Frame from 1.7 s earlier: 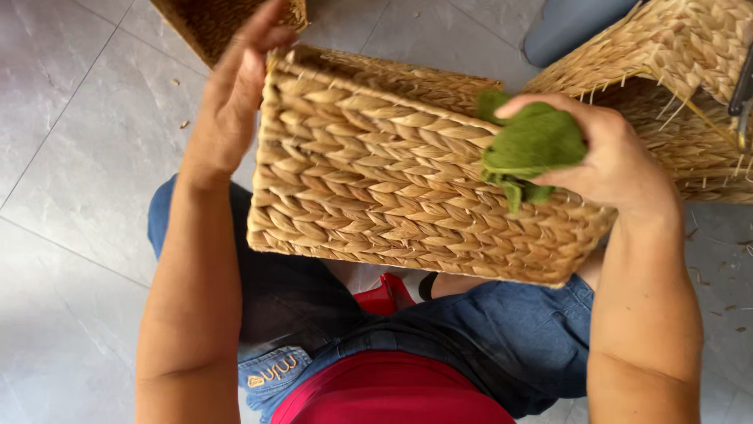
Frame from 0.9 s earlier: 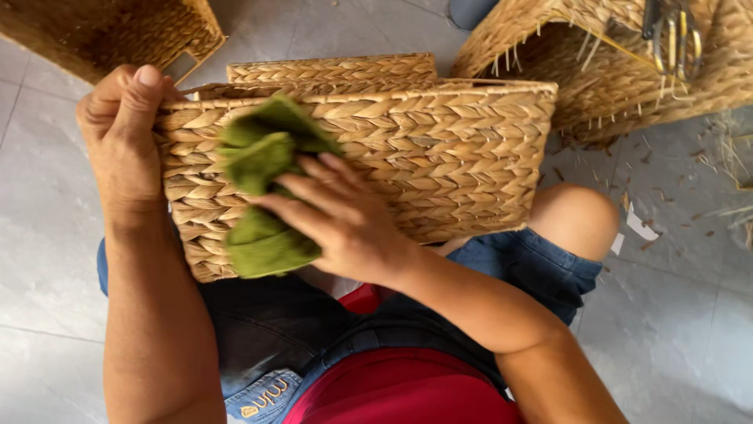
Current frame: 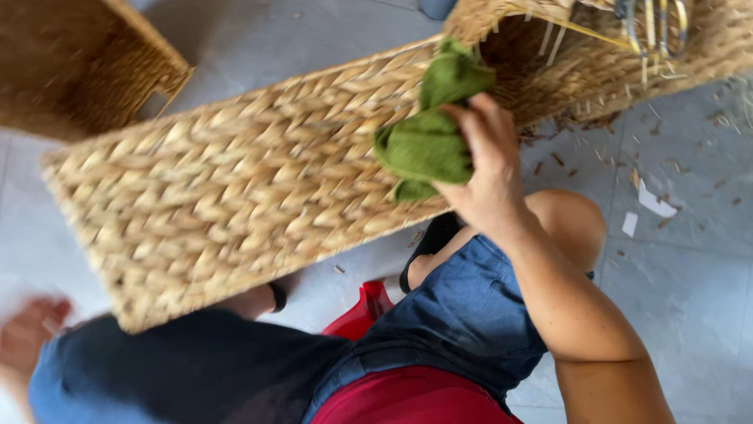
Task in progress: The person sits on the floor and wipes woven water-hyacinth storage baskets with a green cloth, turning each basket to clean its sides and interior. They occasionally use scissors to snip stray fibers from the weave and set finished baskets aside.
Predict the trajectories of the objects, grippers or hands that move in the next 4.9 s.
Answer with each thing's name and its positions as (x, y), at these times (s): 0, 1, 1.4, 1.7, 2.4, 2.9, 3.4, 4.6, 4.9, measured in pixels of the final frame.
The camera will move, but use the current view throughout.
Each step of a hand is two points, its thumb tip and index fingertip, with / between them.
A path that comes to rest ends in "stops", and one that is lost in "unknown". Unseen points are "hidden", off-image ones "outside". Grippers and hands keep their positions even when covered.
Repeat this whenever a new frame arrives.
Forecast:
woven basket with handle cutouts: (271, 183) (328, 132) (290, 179) (303, 208) (334, 214) (359, 262) (357, 259) (413, 307) (430, 291)
green cloth: (433, 130) (425, 202) (456, 251) (509, 254) (515, 330) (524, 376) (521, 378) (505, 374) (290, 254)
woven rectangular basket: (299, 92) (299, 92) (299, 92) (299, 92) (379, 129) (391, 135) (428, 140) stops
left hand: (35, 253)/(35, 237) (294, 104)/(287, 96) (252, 112)/(249, 99) (186, 115)/(189, 90) (351, 116)/(367, 99) (389, 98)/(392, 90) (336, 110)/(344, 120) (276, 196)/(298, 202) (279, 178)/(282, 195)
right hand: (423, 164)/(443, 112) (399, 237)/(427, 196) (425, 274)/(463, 249) (485, 270)/(525, 248) (494, 334)/(531, 315) (507, 376)/(538, 370) (508, 379)/(550, 376) (437, 348)/(506, 378) (274, 297)/(279, 272)

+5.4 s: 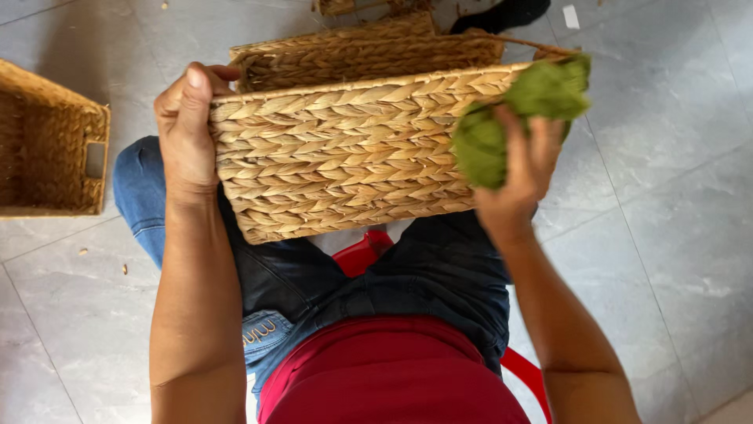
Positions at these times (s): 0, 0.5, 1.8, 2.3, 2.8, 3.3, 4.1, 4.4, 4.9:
woven basket with handle cutouts: (376, 139) (394, 133) (398, 134) (402, 128) (402, 126) (401, 124) (395, 128) (390, 132) (397, 130)
green cloth: (515, 118) (269, 143) (473, 172) (320, 185) (503, 114) (347, 130) (573, 113) (555, 115) (462, 119)
left hand: (196, 74)/(232, 105) (180, 69)/(225, 99) (205, 69)/(241, 94) (190, 64)/(238, 85) (215, 65)/(248, 90) (194, 57)/(242, 83) (202, 61)/(244, 85) stops
right hand: (462, 144)/(501, 108) (283, 214)/(273, 168) (453, 203)/(456, 174) (312, 239)/(287, 199) (488, 149)/(503, 122) (311, 188)/(292, 139) (573, 116)/(586, 96) (556, 112)/(605, 62) (442, 127)/(471, 98)

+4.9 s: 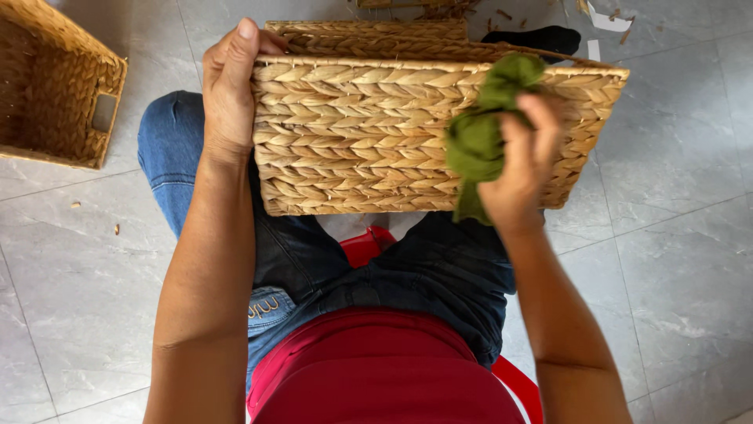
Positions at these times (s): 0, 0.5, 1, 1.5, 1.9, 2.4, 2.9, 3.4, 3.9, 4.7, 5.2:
woven basket with handle cutouts: (424, 130) (433, 125) (427, 121) (428, 124) (429, 122) (428, 122) (433, 116) (424, 123) (416, 128) (408, 128) (424, 123)
green cloth: (488, 130) (286, 128) (549, 137) (279, 162) (550, 158) (312, 169) (518, 149) (409, 124) (457, 100) (569, 127) (552, 110)
left hand: (245, 27)/(280, 59) (235, 16)/(281, 49) (262, 23)/(292, 53) (244, 19)/(277, 53) (260, 27)/(285, 57) (254, 22)/(280, 53) (267, 22)/(291, 52) (247, 21)/(274, 53) (247, 23)/(272, 55) (241, 24)/(267, 57) (256, 25)/(280, 54)
right hand: (466, 135)/(501, 110) (301, 161)/(294, 127) (524, 159)/(565, 127) (297, 207)/(279, 175) (533, 165)/(563, 146) (304, 212)/(286, 172) (493, 165)/(522, 140) (351, 160)/(355, 118) (437, 134)/(464, 104) (593, 104)/(638, 81) (529, 121)/(574, 84)

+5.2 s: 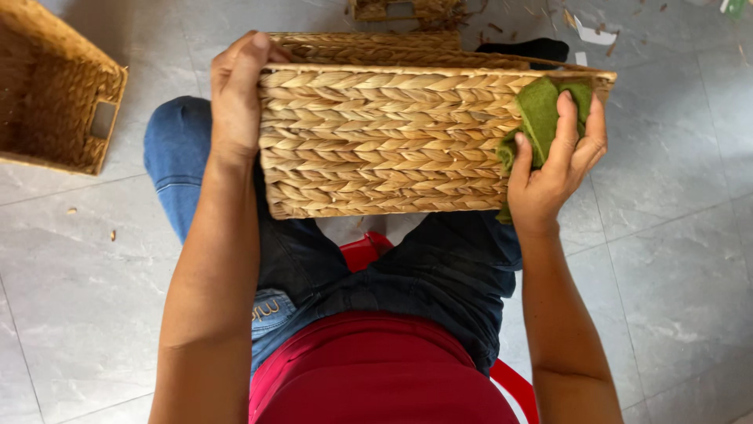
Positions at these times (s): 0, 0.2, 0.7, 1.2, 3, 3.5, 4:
woven basket with handle cutouts: (421, 135) (429, 130) (433, 132) (427, 129) (423, 156) (407, 145) (419, 143)
green cloth: (544, 124) (478, 116) (336, 124) (497, 157) (502, 138) stops
left hand: (261, 41)/(283, 68) (266, 36)/(288, 66) (267, 38)/(288, 67) (269, 43)/(288, 61) (288, 73)/(298, 83) (294, 105)/(301, 110) (291, 85)/(292, 84)
right hand: (522, 134)/(564, 100) (469, 119)/(496, 85) (350, 142)/(339, 105) (503, 166)/(516, 138) outside unknown

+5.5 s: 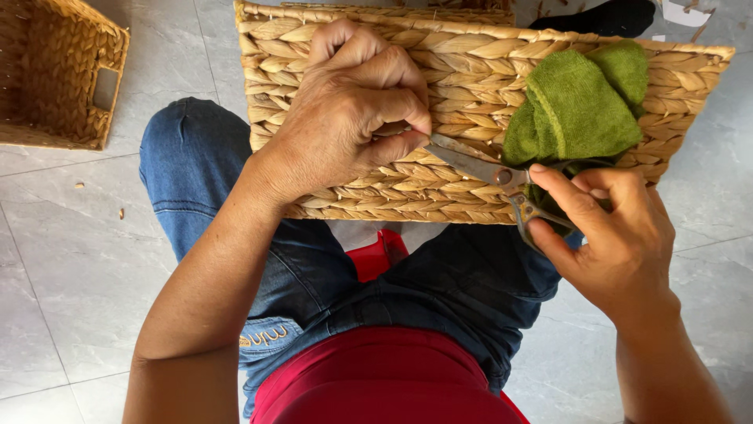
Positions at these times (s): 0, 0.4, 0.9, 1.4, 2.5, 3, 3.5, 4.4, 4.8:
woven basket with handle cutouts: (471, 118) (469, 119) (458, 128) (460, 131) (461, 123) (456, 162) (456, 180) (392, 140) (384, 117)
green cloth: (576, 108) (576, 108) (576, 108) (576, 108) (576, 108) (576, 108) (576, 108) (493, 139) (292, 142)
metal scissors: (508, 179) (489, 183) (533, 210) (524, 231) (506, 230) outside outside outside outside
left hand: (417, 143)/(416, 134) (420, 136)/(416, 130) (375, 71)/(378, 69) (412, 202)/(423, 187) (412, 168)/(408, 153) (403, 74)/(388, 62) (416, 128)/(419, 86) (359, 41)/(339, 51) (324, 37)/(316, 34)
right hand: (532, 221)/(538, 174) (508, 230)/(508, 177) (553, 249)/(568, 202) (541, 269)/(549, 226) (528, 265)/(534, 224) outside outside (452, 149)/(486, 107) (284, 159)/(292, 108)

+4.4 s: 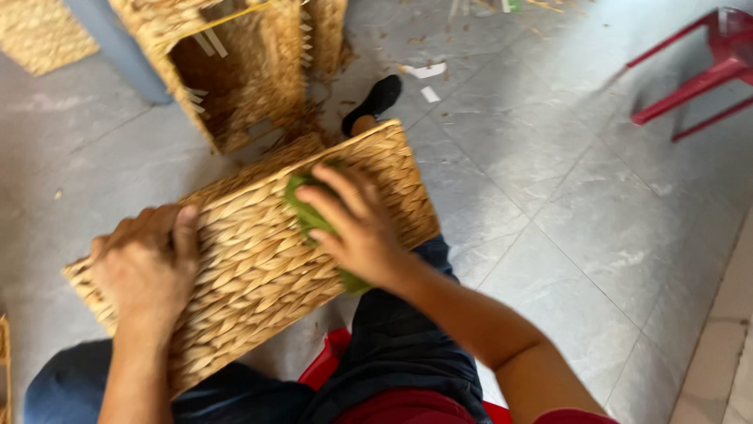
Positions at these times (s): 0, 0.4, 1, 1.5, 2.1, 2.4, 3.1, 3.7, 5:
woven basket with handle cutouts: (265, 253) (256, 241) (255, 249) (260, 249) (256, 251) (259, 253) (257, 253) (260, 254) (254, 261)
green cloth: (315, 212) (175, 307) (316, 240) (270, 315) (193, 352) (229, 333) (179, 366) (402, 244) (427, 226)
left hand: (192, 206)/(184, 219) (168, 217)/(165, 217) (185, 221)/(174, 223) (190, 231)/(178, 229) (185, 230)/(175, 226) (188, 237)/(174, 234) (184, 234)/(174, 229) (202, 232)/(188, 227) (293, 193)/(273, 208)
right hand: (310, 233)/(302, 196) (178, 323)/(157, 280) (305, 244)/(301, 231) (251, 318)/(250, 304) (173, 367)/(158, 362) (217, 344)/(195, 346) (175, 376)/(148, 381) (395, 231)/(391, 206) (421, 205)/(438, 174)

